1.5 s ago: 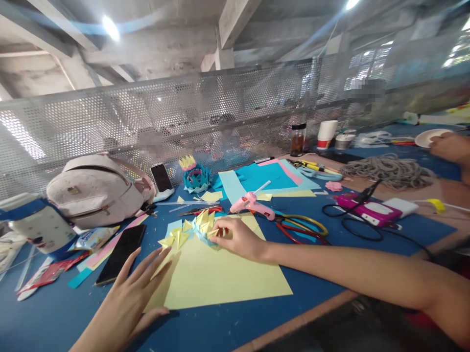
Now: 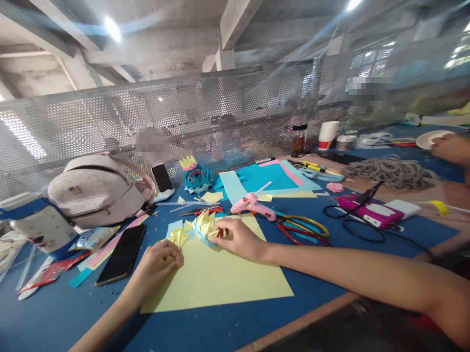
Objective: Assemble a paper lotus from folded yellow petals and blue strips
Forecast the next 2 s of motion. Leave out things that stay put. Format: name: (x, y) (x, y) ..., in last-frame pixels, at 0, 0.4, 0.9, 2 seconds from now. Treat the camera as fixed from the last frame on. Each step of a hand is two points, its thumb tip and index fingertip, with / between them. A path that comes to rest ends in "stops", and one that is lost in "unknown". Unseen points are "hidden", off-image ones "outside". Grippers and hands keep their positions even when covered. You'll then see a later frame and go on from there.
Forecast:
left hand: (182, 257)/(180, 267) (199, 255)/(199, 263) (190, 254)/(190, 264) (169, 249)/(166, 255)

